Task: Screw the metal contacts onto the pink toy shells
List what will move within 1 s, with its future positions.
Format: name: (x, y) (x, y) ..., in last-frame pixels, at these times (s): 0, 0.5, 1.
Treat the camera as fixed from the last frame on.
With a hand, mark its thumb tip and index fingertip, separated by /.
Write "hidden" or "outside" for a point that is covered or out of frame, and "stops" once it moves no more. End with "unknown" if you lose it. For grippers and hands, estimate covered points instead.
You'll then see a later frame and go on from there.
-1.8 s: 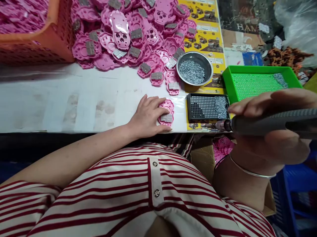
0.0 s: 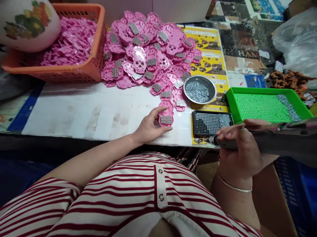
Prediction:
grey electric screwdriver: (270, 138) (316, 146) outside
left hand: (171, 127)/(167, 109) (173, 68)/(164, 46) (183, 112)/(181, 101)
right hand: (236, 129)/(248, 123) (259, 125)/(268, 123) (278, 133)/(291, 132)

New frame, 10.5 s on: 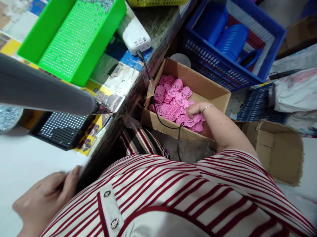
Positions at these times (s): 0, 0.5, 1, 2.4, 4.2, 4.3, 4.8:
bunch of bare pink toy shells: hidden (180, 109) (43, 188) outside outside outside outside
right hand: (184, 117)/(189, 116) (193, 108)/(182, 107) (49, 181)/(43, 189) outside/(4, 176) unknown

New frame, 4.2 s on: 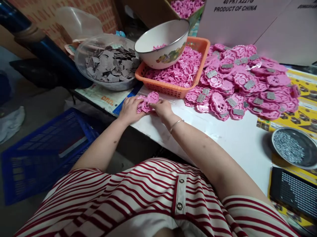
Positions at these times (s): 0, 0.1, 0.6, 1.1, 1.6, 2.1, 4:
bunch of bare pink toy shells: (148, 103) (148, 103) (158, 109) (158, 109) (158, 108) (154, 105) hidden
left hand: (146, 112)/(144, 100) (147, 112)/(144, 100) (158, 118)/(152, 107) (135, 106)/(134, 101) (151, 114)/(148, 110) (147, 105)/(144, 102) (197, 168)/(223, 164)

